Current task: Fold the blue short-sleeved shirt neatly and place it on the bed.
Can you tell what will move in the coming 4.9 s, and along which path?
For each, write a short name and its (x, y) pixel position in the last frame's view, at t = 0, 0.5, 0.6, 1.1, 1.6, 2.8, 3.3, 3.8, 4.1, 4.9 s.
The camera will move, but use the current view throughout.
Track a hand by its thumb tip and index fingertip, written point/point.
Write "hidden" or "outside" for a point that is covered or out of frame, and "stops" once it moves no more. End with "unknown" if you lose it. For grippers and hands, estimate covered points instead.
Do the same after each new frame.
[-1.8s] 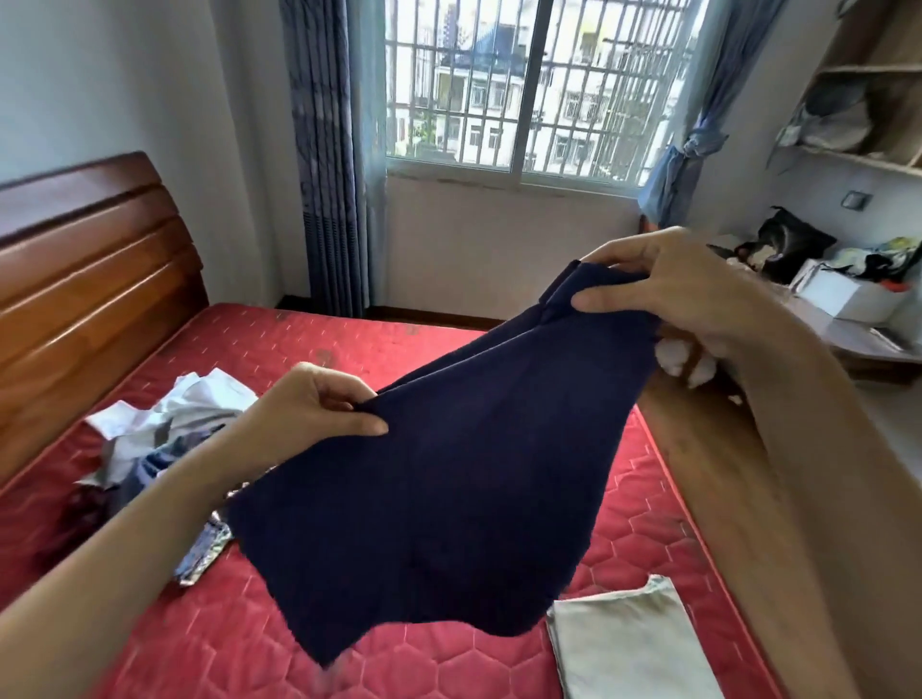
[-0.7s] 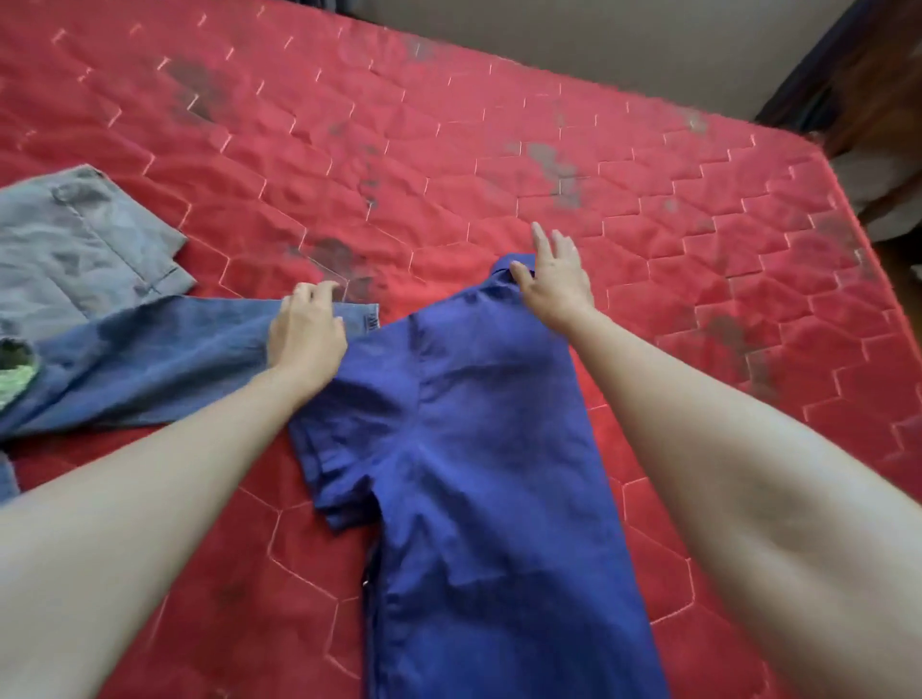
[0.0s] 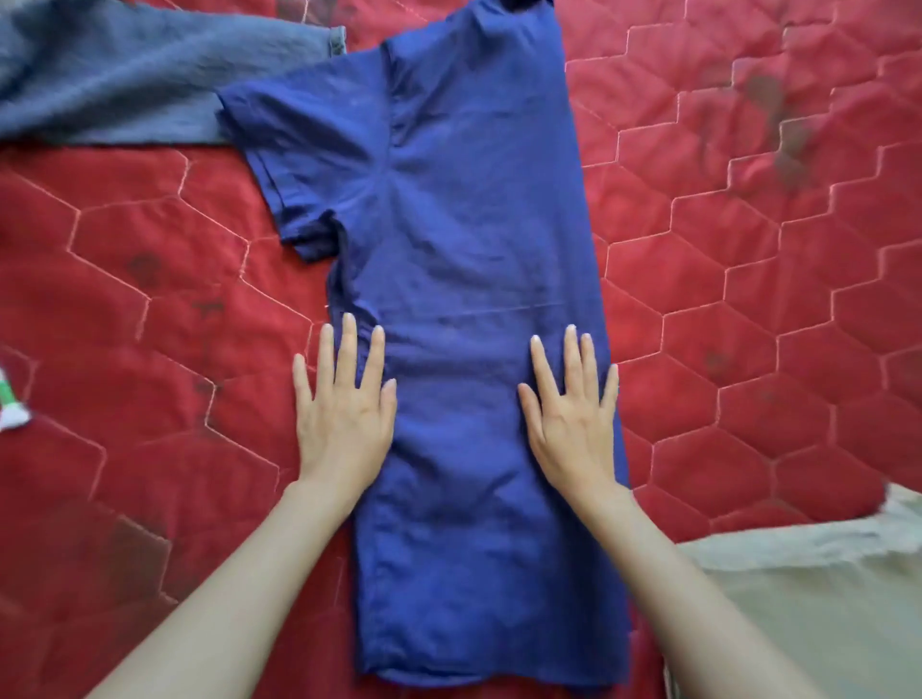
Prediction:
blue short-sleeved shirt: (468, 339) (478, 362) (479, 372) (462, 445) (442, 482) (442, 409) (438, 370) (444, 359) (443, 361) (448, 344)
left hand: (387, 382)/(372, 334) (397, 581)/(377, 532) (394, 597)/(361, 553) (355, 660)/(350, 667) outside/(318, 668) (348, 495)/(336, 436) (384, 246)/(377, 199) (403, 188)/(399, 139) (316, 177)/(318, 126) (254, 163)/(238, 158)
right hand: (527, 386)/(540, 343) (587, 564)/(613, 516) (577, 594)/(618, 544) (582, 667)/outside outside/(545, 654) (522, 460)/(534, 417) (480, 235)/(490, 192) (434, 166)/(434, 120) (460, 161)/(467, 115) (282, 285)/(262, 270)

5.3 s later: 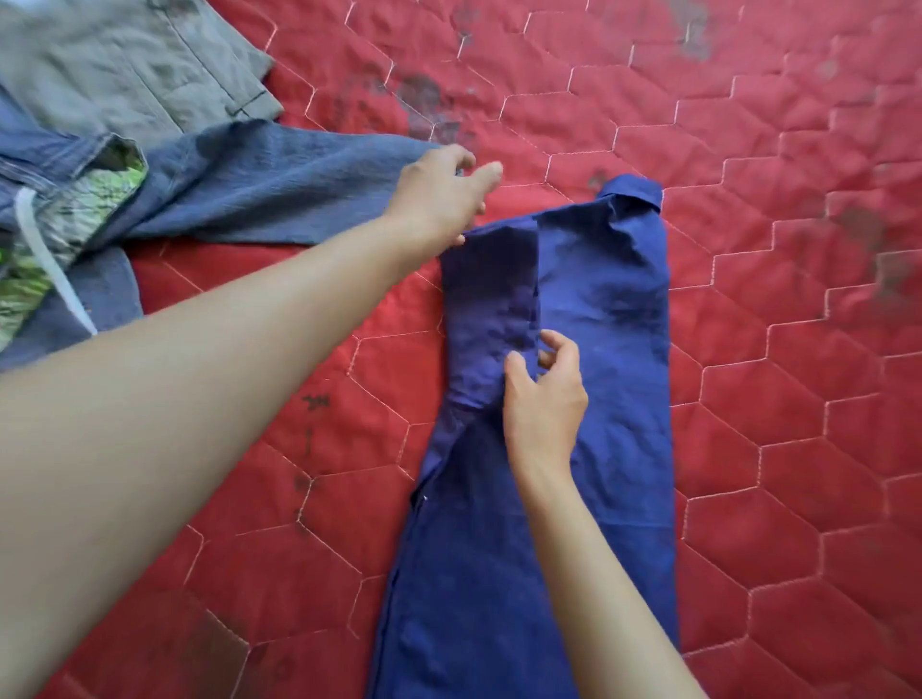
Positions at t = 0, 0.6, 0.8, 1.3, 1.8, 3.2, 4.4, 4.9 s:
blue short-sleeved shirt: (555, 454) (553, 471) (550, 466) (550, 466) (547, 475) (532, 611) (529, 610) outside
left hand: (494, 172)/(480, 167) (493, 442)/(478, 390) (489, 440)/(479, 385) (484, 439)/(497, 390) (483, 439)/(499, 389) outside unknown
right hand: (517, 351)/(536, 329) (474, 273)/(499, 250) (452, 250)/(460, 248) (471, 287)/(465, 250) (493, 327)/(478, 293) outside outside outside

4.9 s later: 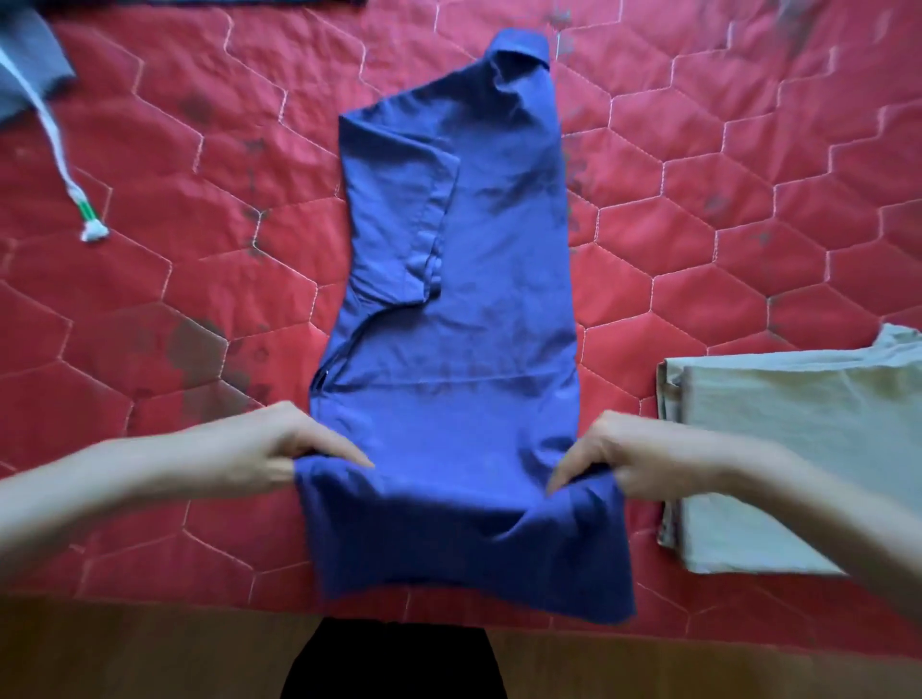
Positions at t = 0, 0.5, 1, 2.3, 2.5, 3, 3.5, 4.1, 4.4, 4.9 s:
blue short-sleeved shirt: (454, 368) (443, 175) (452, 280) (457, 286) (458, 285) (458, 279) (451, 275) (454, 257) (453, 267) (456, 269)
right hand: (592, 477)/(547, 500) (528, 193)/(525, 207) (555, 413)/(560, 410) (552, 162)/(573, 160) (572, 146)/(568, 167) (436, 179)/(433, 147) (486, 210)/(493, 170) (477, 325)/(490, 285) (575, 386)/(592, 348) (576, 393)/(538, 371)

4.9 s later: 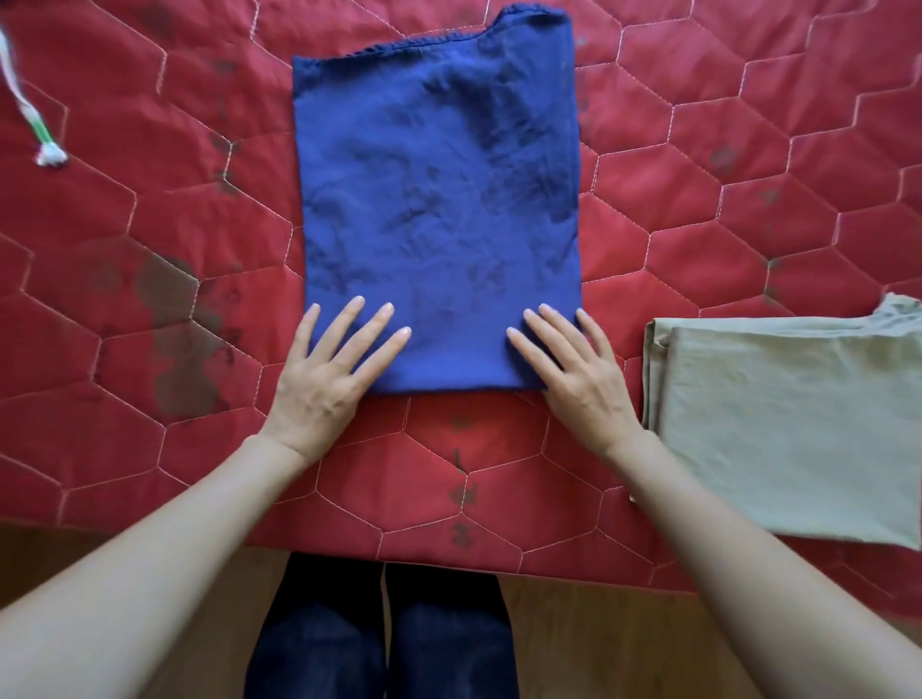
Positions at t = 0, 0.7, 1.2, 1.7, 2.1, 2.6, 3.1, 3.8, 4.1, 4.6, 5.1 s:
blue short-sleeved shirt: (439, 213) (441, 143) (442, 153) (443, 161) (447, 153) (440, 165) (465, 196) (787, 187) (764, 224) (737, 212) (730, 214)
left hand: (344, 347)/(392, 321) (304, 111)/(282, 52) (320, 48)/(289, 6) (389, 100)/(369, 59) (351, 107)/(321, 61) (359, 111)/(337, 66) (381, 144)/(364, 81) (796, 157)/(791, 83) (771, 194)/(767, 137) (737, 193)/(720, 142) (756, 207)/(754, 159)
right hand: (559, 351)/(521, 327) (577, 85)/(591, 47) (536, 1)/outside (476, 79)/(485, 38) (527, 82)/(562, 23) (515, 124)/(551, 63) (560, 166)/(599, 110) outside (905, 211)/outside (882, 187)/outside (799, 187)/(805, 146)

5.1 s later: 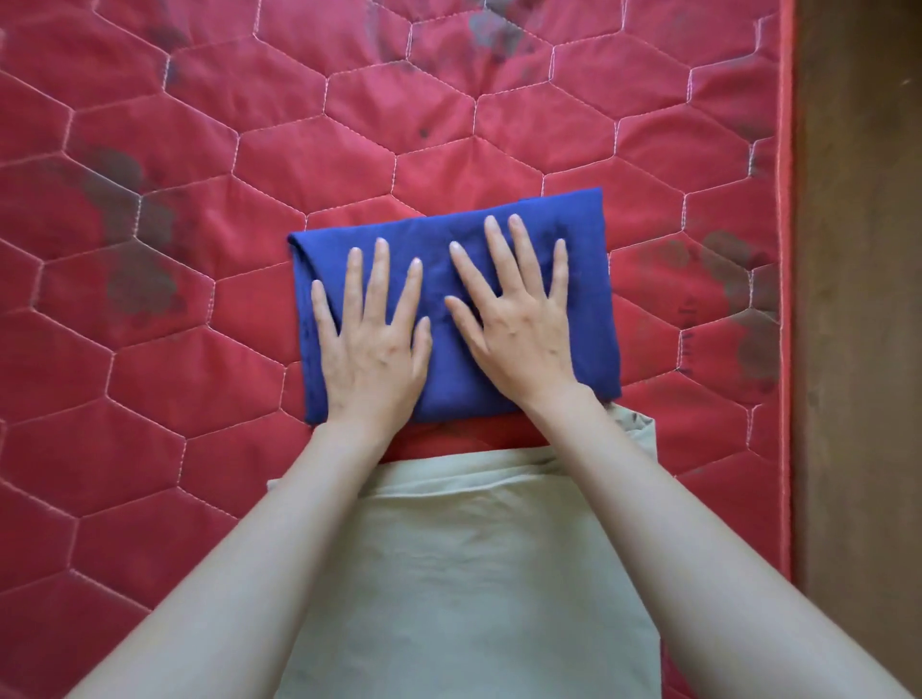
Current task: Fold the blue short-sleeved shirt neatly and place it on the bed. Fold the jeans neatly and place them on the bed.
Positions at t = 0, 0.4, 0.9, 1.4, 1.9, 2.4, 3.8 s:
blue short-sleeved shirt: (454, 310) (458, 313) (470, 299) stops
left hand: (416, 321)/(408, 264) (402, 316)/(377, 261) (107, 478)/(122, 419) outside outside outside outside
right hand: (458, 294)/(465, 245) (519, 287)/(544, 232) (287, 407)/(305, 380) outside outside outside outside

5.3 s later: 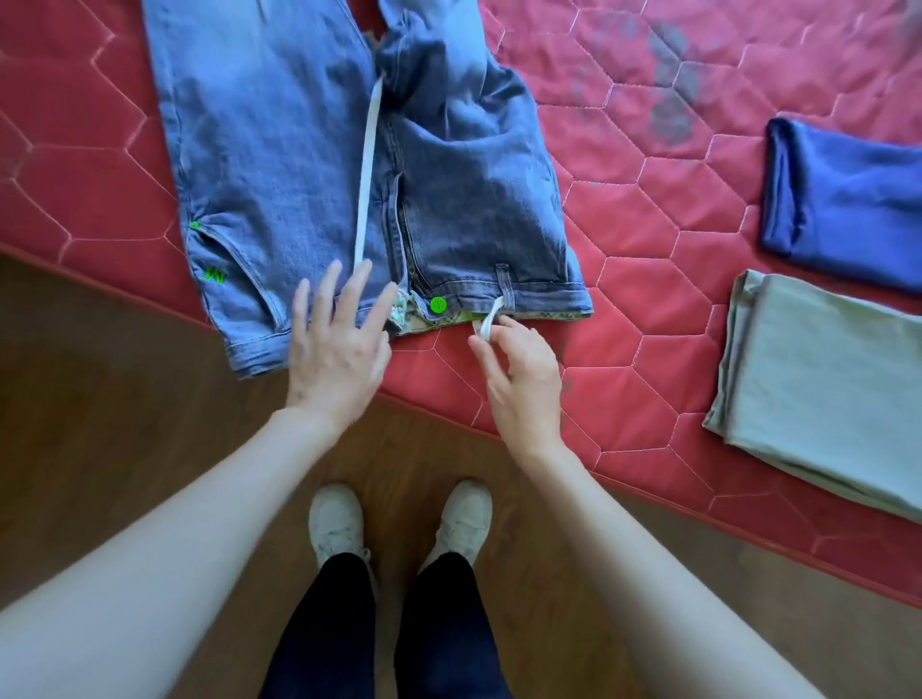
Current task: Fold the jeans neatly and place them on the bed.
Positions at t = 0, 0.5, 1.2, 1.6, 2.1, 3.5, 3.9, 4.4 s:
blue jeans with white drawstring: (367, 159) (353, 98) (353, 121) (347, 96) (281, 80) hidden hidden hidden
left hand: (377, 330)/(379, 287) (367, 366)/(358, 309) (262, 327)/(202, 322) (262, 306)/(234, 304) (308, 265)/(327, 253) unknown
right hand: (478, 336)/(483, 349) (470, 100)/(456, 149) (556, 256)/(562, 286) (569, 228)/(599, 199) (315, 312)/(300, 206) unknown

